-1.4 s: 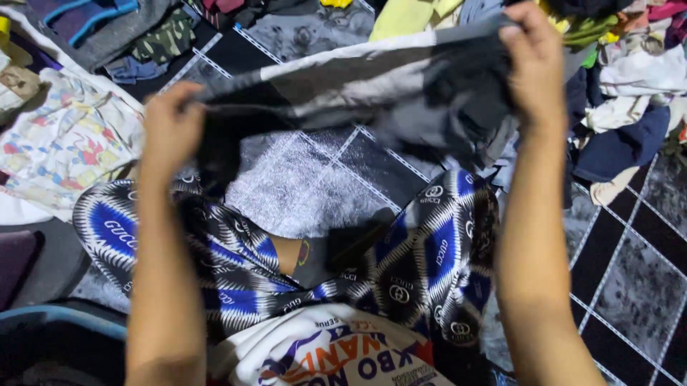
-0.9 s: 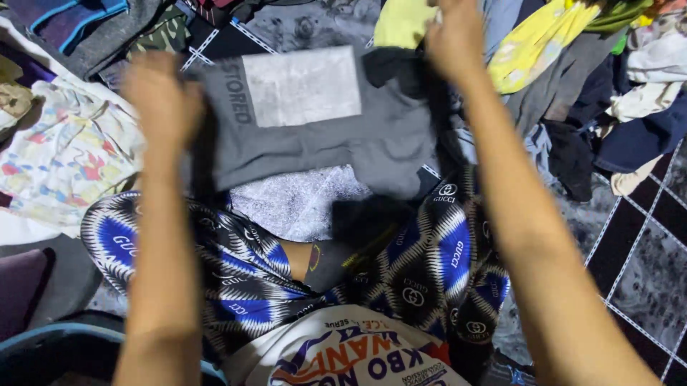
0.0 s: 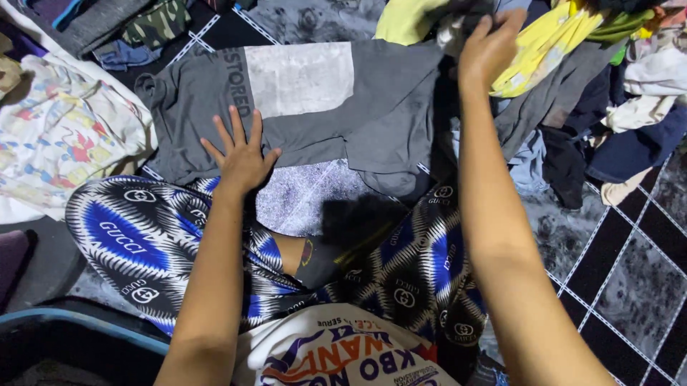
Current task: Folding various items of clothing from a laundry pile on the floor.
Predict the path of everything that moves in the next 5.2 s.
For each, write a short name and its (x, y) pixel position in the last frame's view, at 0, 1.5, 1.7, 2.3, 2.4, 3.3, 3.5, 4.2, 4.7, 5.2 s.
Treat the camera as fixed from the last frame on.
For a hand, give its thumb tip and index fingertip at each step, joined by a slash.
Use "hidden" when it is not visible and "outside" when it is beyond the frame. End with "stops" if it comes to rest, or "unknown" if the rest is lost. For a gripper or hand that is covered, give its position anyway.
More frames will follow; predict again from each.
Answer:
gray T-shirt with white print: (301, 110) (300, 120) (302, 118) (316, 118) (316, 119) (272, 119) (273, 121) (219, 120) (286, 114) (301, 105)
small black garment: (456, 27) (433, 72) stops
left hand: (283, 153)/(257, 113) (249, 151)/(221, 150) (238, 153)/(184, 170) (234, 147)/(190, 151) (233, 145)/(192, 148) (131, 123)/(143, 106) (140, 125)/(145, 105) (109, 110)/(119, 86) (324, 122)/(303, 97) (276, 112)/(259, 101)
right hand: (478, 22)/(485, 23) (353, 152)/(354, 116) (333, 149)/(339, 107) (341, 144)/(353, 105) (336, 146)/(346, 108) (367, 168)/(378, 159) (370, 155)/(386, 143) (254, 155)/(252, 129) (342, 95)/(347, 88) (286, 151)/(285, 115)

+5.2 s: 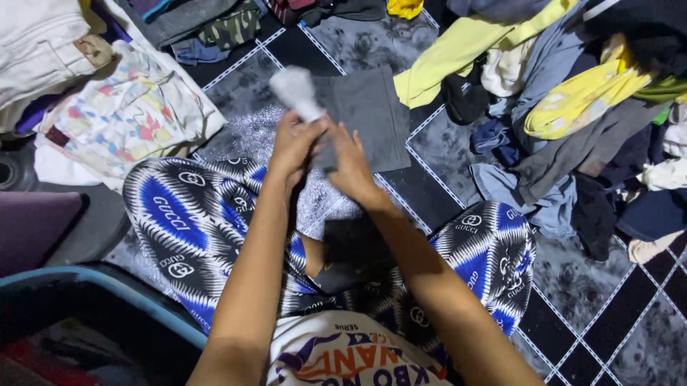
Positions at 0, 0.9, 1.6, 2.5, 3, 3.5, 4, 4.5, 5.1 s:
gray T-shirt with white print: (343, 118) outside outside hidden hidden hidden hidden (110, 91) (110, 91)
plain white T-shirt: (666, 174) (666, 174) (666, 174) (666, 174) (663, 198) (571, 221) (376, 190) (390, 129) (414, 180)
left hand: (320, 120)/(305, 109) outside outside (497, 180)/(498, 159) (487, 194)/(488, 187) (545, 199)/(566, 213) (336, 172)/(359, 162) (260, 75)/(271, 73) (406, 193)/(399, 195)
right hand: (322, 158)/(328, 124) outside outside (565, 205)/(564, 195) (676, 200)/(685, 199) (499, 257)/(494, 251) (533, 195)/(582, 160) (550, 145)/(538, 133) (481, 166)/(487, 161)

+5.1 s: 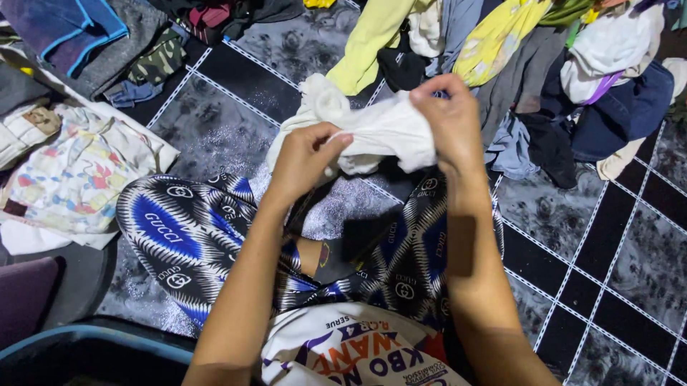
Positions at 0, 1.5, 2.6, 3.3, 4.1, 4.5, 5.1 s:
plain white T-shirt: (360, 131) (319, 156) (326, 168) (346, 120) (335, 118) (304, 137) (325, 144)
left hand: (349, 139)/(346, 146) (322, 124)/(340, 131) (341, 118)/(354, 116) (245, 108)/(270, 98) (277, 76)/(304, 62) (216, 82)/(279, 66) (261, 71)/(290, 63)
right hand: (412, 97)/(417, 92) (368, 134)/(370, 117) (341, 152)/(332, 120) (478, 87)/(478, 65) (419, 83)/(405, 59) (389, 95)/(372, 91) (394, 134)/(388, 112)

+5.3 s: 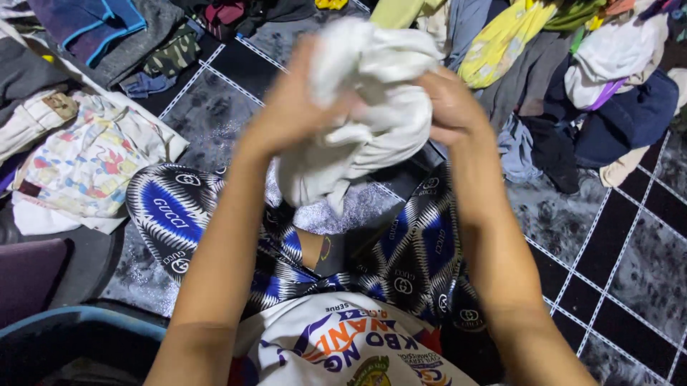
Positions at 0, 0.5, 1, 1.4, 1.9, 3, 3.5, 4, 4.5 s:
plain white T-shirt: (363, 107) (356, 101) (349, 124) (373, 95) (330, 128) (343, 121) (360, 120) (397, 106) (339, 146)
left hand: (350, 97)/(333, 46) (243, 53)/(283, 42) (375, 127)/(383, 109) (381, 152)/(379, 134) (322, 115)/(327, 91) (333, 142)/(320, 103) (299, 111)/(308, 111) (318, 124)/(309, 119) (349, 112)/(340, 90)
right hand: (404, 76)/(388, 62) (464, 61)/(473, 39) (361, 102)/(346, 94) (386, 53)/(361, 50) (366, 70)/(336, 72) (401, 83)/(389, 80) (445, 76)/(462, 44) (500, 36)/(478, 15) (371, 108)/(368, 112)

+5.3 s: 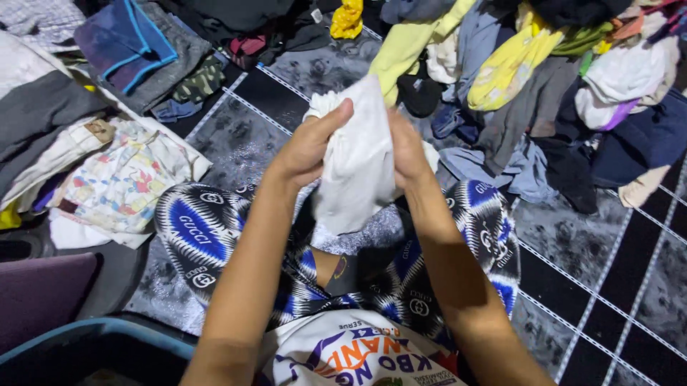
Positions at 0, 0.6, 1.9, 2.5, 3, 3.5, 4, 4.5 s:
plain white T-shirt: (356, 161) (398, 159) (301, 128) (355, 123) (329, 178) outside (305, 107) (307, 126)
left hand: (344, 103)/(366, 106) (374, 194)/(387, 182) (213, 82)/(200, 42) (219, 90)/(202, 78) (241, 185)/(243, 169) outside (208, 187)/(219, 175) (185, 112)/(188, 119)
right hand: (389, 110)/(372, 112) (382, 106)/(377, 78) (449, 159)/(446, 149) (524, 66)/(525, 60) (433, 200)/(431, 171) outside (449, 153)/(441, 141) (433, 89)/(423, 70)

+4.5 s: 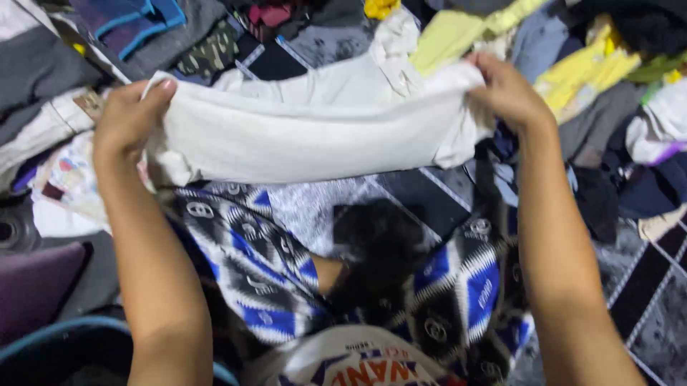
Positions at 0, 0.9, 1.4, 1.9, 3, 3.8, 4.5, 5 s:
plain white T-shirt: (317, 123) (306, 101) (341, 133) (502, 51) (320, 131) (299, 132) (372, 151) (381, 155)
small black garment: (444, 118) (444, 118) (444, 118) (444, 118) (444, 118) (444, 118) (462, 124) (460, 128)
left hand: (174, 94)/(177, 101) (274, 135)/(280, 145) (155, 122)/(179, 101) outside (176, 135)/(189, 106) (197, 124)/(196, 122) (422, 220)/(422, 175) (353, 160)/(339, 150)
right hand: (466, 95)/(458, 71) (416, 109)/(411, 103) (517, 124)/(524, 103) (663, 31)/(663, 9) (436, 89)/(469, 78) (338, 154)/(352, 115) (461, 118)/(465, 119) (388, 156)/(406, 127)

